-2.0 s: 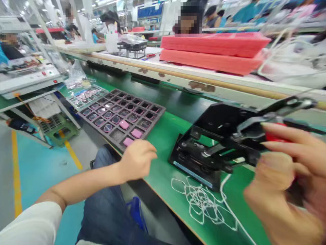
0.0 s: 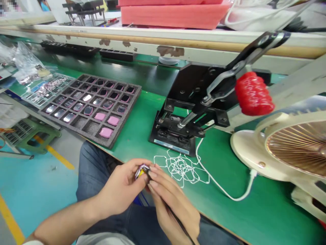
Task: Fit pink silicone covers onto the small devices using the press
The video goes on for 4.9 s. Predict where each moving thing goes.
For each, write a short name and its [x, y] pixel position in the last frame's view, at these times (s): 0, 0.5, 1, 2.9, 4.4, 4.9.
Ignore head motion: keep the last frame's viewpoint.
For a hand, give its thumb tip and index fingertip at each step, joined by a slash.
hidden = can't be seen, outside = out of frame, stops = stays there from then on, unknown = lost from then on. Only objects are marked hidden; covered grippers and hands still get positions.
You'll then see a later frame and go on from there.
black tweezers: [171, 210] [178, 215] [263, 212] hidden [175, 192] outside
small device with yellow battery: [143, 172] [147, 176] [160, 172] [166, 177] [165, 188] [187, 223]
left hand: [153, 176]/[154, 165] [151, 174]/[155, 165] [154, 162]/[160, 158] [162, 171]/[164, 165] [163, 193]/[169, 181] unknown
right hand: [152, 186]/[148, 182] [160, 190]/[158, 189] [221, 183]/[217, 180] unknown

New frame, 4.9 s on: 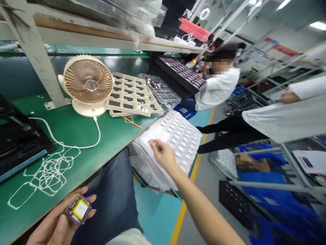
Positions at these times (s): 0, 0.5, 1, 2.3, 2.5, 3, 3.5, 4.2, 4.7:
black tweezers: [142, 158] [175, 141] [89, 215] outside [71, 243] [69, 235] [61, 233] [60, 239] hidden
small device with yellow battery: [54, 221] [87, 208] [59, 213] [34, 231] [34, 229] [25, 235] [31, 239] [23, 238] [3, 172]
pink silicone cover: hidden hidden [61, 204] [36, 228] [36, 227] [25, 234] [30, 237] [23, 237] [2, 171]
right hand: [150, 143]/[147, 146] [173, 143]/[176, 145] [68, 206]/[64, 211] [61, 224]/[41, 226] [57, 222]/[40, 223] [49, 227]/[41, 221] [34, 243]/[39, 243] [42, 229]/[24, 235] unknown

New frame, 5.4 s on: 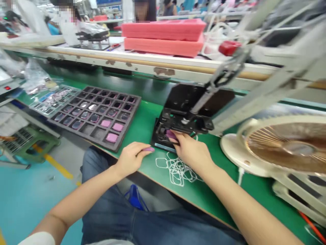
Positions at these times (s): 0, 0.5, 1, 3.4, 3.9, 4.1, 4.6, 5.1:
black tweezers: [178, 138] [104, 142] [129, 131] [198, 179] [178, 200] [181, 206] [182, 212] [187, 212]
small device with yellow battery: [95, 118] [95, 118] [95, 118] [119, 144] [149, 175] [148, 174] [148, 174] [150, 171]
small device with pink cover: [171, 135] [103, 134] [96, 134] stops
left hand: [149, 151]/[153, 149] [146, 146]/[144, 145] unknown
right hand: [175, 139]/[170, 130] [106, 138]/[107, 133] [123, 124]/[125, 127] [195, 177]/[178, 177] [157, 186]/[159, 181] [156, 185]/[156, 182] [155, 186]/[153, 183] [166, 188]/[166, 187]

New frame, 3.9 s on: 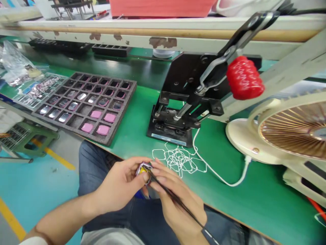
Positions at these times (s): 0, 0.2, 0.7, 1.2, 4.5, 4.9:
black tweezers: [178, 201] [181, 207] [182, 214] [188, 215] hidden [174, 162]
small device with yellow battery: [144, 173] [144, 171] [144, 171] [146, 168] hidden [135, 146]
left hand: [154, 173]/[156, 163] [155, 172]/[157, 163] [153, 173]/[158, 162] [149, 164]/[153, 156] unknown
right hand: [154, 183]/[155, 180] [152, 182]/[152, 180] [152, 183]/[148, 182] [164, 184]/[164, 187] unknown

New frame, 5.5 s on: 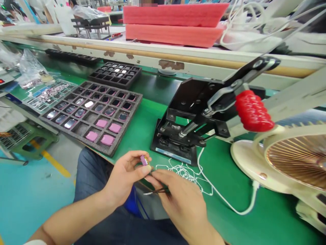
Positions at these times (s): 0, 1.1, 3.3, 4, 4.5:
black tweezers: [157, 191] [166, 184] [205, 230] [190, 214] outside
small device with yellow battery: [145, 162] [149, 178] [166, 204] [153, 198] [153, 195]
pink silicone cover: hidden hidden [195, 209] [160, 191] [157, 195]
left hand: [151, 167]/[146, 154] [149, 184]/[152, 167] [169, 219]/[173, 196] [149, 197]/[159, 186] [153, 212]/[155, 182]
right hand: [152, 178]/[151, 175] [145, 186]/[142, 167] [187, 210]/[186, 203] [164, 199]/[163, 191] [161, 208]/[157, 199]

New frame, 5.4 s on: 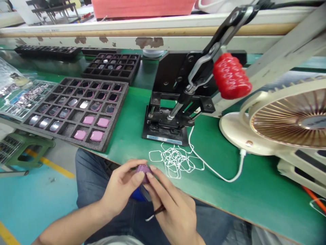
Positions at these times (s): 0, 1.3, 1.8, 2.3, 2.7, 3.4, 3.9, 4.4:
press lever with red handle: [231, 76] [231, 76] [231, 76] [224, 84] hidden hidden hidden hidden
black tweezers: [156, 212] [174, 223] [218, 168] [213, 113] [234, 162] [229, 181] [227, 189] [101, 126]
small device with yellow battery: hidden hidden hidden hidden [175, 127] [182, 144] [222, 169] [97, 121]
small device with yellow battery: [143, 173] [152, 184] [148, 162] [166, 139] [157, 136] [166, 130] [166, 123] [164, 121]
pink silicone cover: hidden hidden hidden hidden [175, 126] [182, 144] [223, 168] [97, 121]
pink silicone cover: [144, 172] [152, 183] [148, 162] [166, 138] [157, 135] [166, 130] [166, 123] [164, 121]
left hand: [142, 174]/[145, 162] [149, 181]/[154, 179] [148, 160]/[157, 162] [166, 139]/[168, 140] [155, 136]/[158, 132] [164, 135]/[168, 128] [163, 133]/[173, 127] [169, 138]/[170, 125]
right hand: [152, 186]/[149, 174] [160, 194]/[158, 181] [200, 163]/[201, 145] [209, 82]/[207, 63] [209, 108]/[190, 107] [188, 151]/[184, 134] [217, 172]/[215, 157] [98, 126]/[100, 118]

